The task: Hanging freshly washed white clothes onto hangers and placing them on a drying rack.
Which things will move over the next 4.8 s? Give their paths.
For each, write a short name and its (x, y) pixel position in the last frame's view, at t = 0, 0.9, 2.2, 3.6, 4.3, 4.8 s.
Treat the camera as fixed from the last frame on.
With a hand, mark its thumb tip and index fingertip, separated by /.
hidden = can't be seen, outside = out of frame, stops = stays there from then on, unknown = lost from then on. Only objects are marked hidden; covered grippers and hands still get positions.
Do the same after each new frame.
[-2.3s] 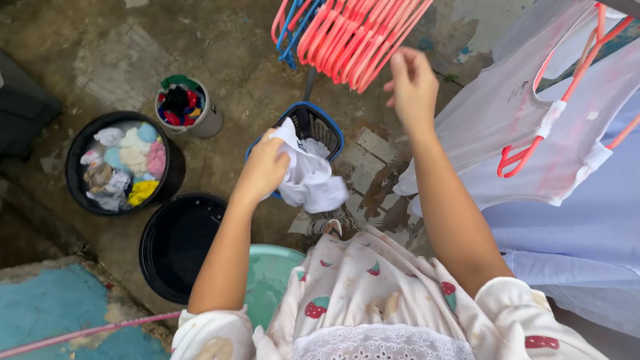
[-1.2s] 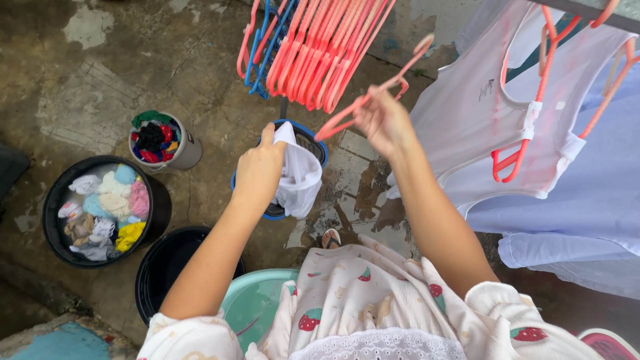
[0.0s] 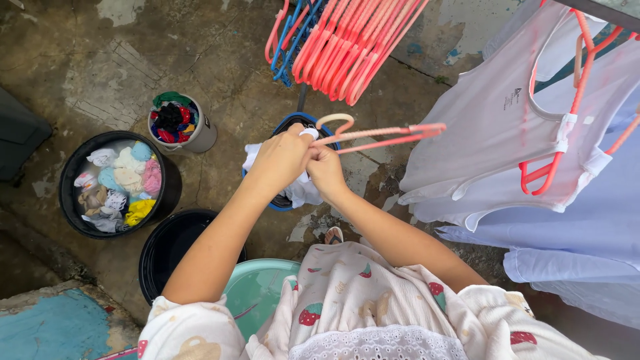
small white T-shirt with dark label: (295, 185) (322, 174) (380, 187) outside outside outside
pink plastic hanger: (345, 138) (307, 151) (381, 149) outside outside outside
left hand: (314, 152)/(304, 147) (274, 162)/(272, 156) (294, 184)/(294, 146) outside outside outside
right hand: (303, 157)/(297, 151) (400, 161)/(400, 134) (446, 150)/(448, 142) outside outside outside

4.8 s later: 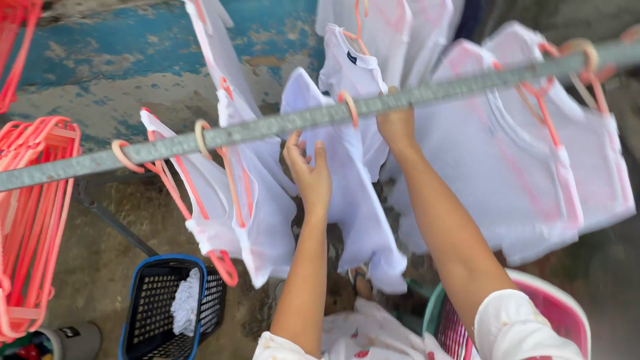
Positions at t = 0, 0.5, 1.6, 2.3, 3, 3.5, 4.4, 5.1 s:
small white T-shirt with dark label: (355, 85) (332, 36) (340, 15) (298, 55) hidden hidden hidden hidden
pink plastic hanger: (358, 42) outside outside hidden hidden hidden hidden hidden
small bluish-white garment: hidden hidden hidden hidden hidden hidden (532, 336) (464, 330)
white printed tank top on coral hanger: (195, 195) (195, 195) (195, 195) (195, 195) (220, 176) (189, 200) hidden hidden
white tank top on peach hanger: (258, 200) (258, 200) (258, 200) (258, 200) (211, 203) (158, 223) hidden hidden
left hand: (319, 146)/(301, 131) (298, 69)/(287, 59) (307, 11)/outside (293, 139)/(281, 124) (238, 183)/(216, 151) (163, 190)/(142, 154) (479, 274)/(490, 269) (459, 302)/(465, 299)
right hand: (380, 94)/(385, 96) (355, 24)/(359, 31) (352, 17)/(362, 16) (359, 141)/(360, 123) (250, 197)/(262, 168) (207, 200)/(207, 171) (480, 277)/(491, 266) (456, 332)/(459, 335)

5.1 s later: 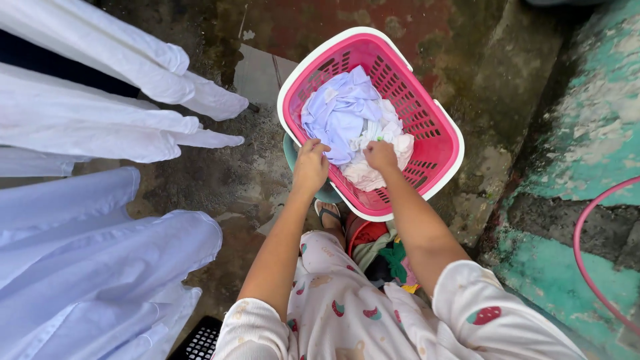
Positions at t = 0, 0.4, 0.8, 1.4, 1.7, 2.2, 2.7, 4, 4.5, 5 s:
cream-white shirt: (380, 135) (382, 144) (384, 152) (387, 148) (305, 178) outside outside outside outside outside
small bluish-white garment: (372, 140) (382, 127) (359, 103) (260, 150) (192, 249) outside outside hidden hidden hidden
left hand: (324, 158)/(327, 149) (382, 153)/(367, 108) (347, 109)/(344, 93) (241, 145)/(243, 126) (172, 244)/(174, 220) outside outside outside outside outside
right hand: (365, 151)/(370, 149) (406, 121)/(400, 121) (385, 164)/(399, 140) (419, 124)/(402, 115) (326, 135)/(307, 138) outside outside outside outside outside

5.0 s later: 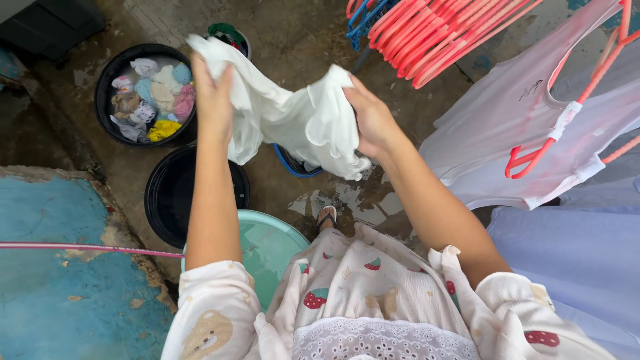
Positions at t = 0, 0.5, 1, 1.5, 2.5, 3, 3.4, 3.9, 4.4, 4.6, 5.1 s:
cream-white shirt: (295, 115) (309, 90) (330, 155) (354, 118) (343, 130) (357, 142) (374, 141) (357, 136) (341, 125) (347, 142) (369, 182)
pink plastic hanger: hidden hidden hidden hidden hidden (488, 48) (492, 49) (470, 74) (399, 134) (409, 139) (420, 135)
left hand: (221, 69)/(199, 40) (312, 143)/(304, 128) (308, 103)/(314, 99) (343, 139)/(340, 116) (294, 105)/(300, 76) (348, 127)/(361, 103) (354, 129)/(373, 114) (333, 125)/(358, 113) (308, 109)/(341, 81) (328, 119)/(358, 95) (398, 145)/(412, 136)
right hand: (344, 90)/(331, 73) (326, 21)/(308, 20) (328, 136)/(330, 96) (385, 79)/(372, 64) (451, 88)/(436, 84) (488, 46)/(476, 55) (521, 31)/(505, 37) (477, 67)/(468, 67) (382, 135)/(375, 129) (374, 137)/(369, 130) (361, 154)/(354, 153)

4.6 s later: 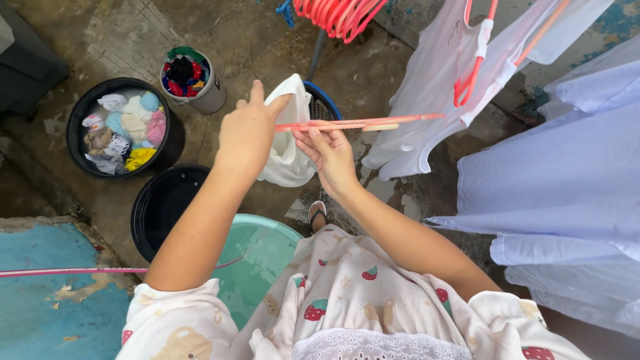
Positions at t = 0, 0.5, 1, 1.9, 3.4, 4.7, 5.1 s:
cream-white shirt: (288, 140) (318, 175) (343, 175) (423, 184) (486, 188) (615, 81) outside
pink plastic hanger: (350, 124) (355, 118) (360, 124) (428, 136) (536, 136) outside outside
left hand: (263, 122)/(287, 92) (330, 133)/(341, 120) (347, 137)/(356, 119) (413, 145)/(433, 127) (457, 178)/(448, 169) (601, 132)/(601, 107) (639, 113)/outside
right hand: (315, 129)/(309, 123) (309, 149)/(302, 149) (408, 168)/(409, 158) (514, 196)/(512, 181) (525, 189)/(525, 180) outside/(635, 115) outside

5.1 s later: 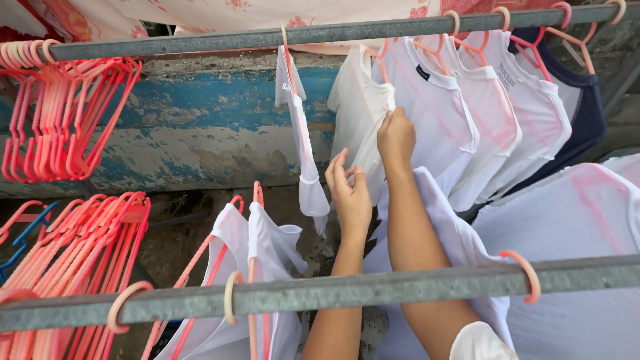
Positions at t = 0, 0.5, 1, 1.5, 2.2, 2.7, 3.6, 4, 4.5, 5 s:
cream-white shirt: (360, 115) (372, 107) (369, 109) (364, 109) hidden hidden hidden hidden hidden hidden
pale lavender shirt: outside outside outside outside outside outside outside outside outside (447, 300)
left hand: (359, 170)/(345, 149) (358, 170)/(347, 150) (354, 170)/(344, 151) (354, 171)/(344, 151) (410, 251)/(413, 234) outside outside outside outside (381, 258)/(413, 242)
right hand: (389, 112)/(391, 118) (398, 102)/(400, 110) (394, 96)/(397, 104) (384, 118)/(387, 123) (428, 292)/(435, 270) outside outside outside outside (561, 320)/(532, 299)

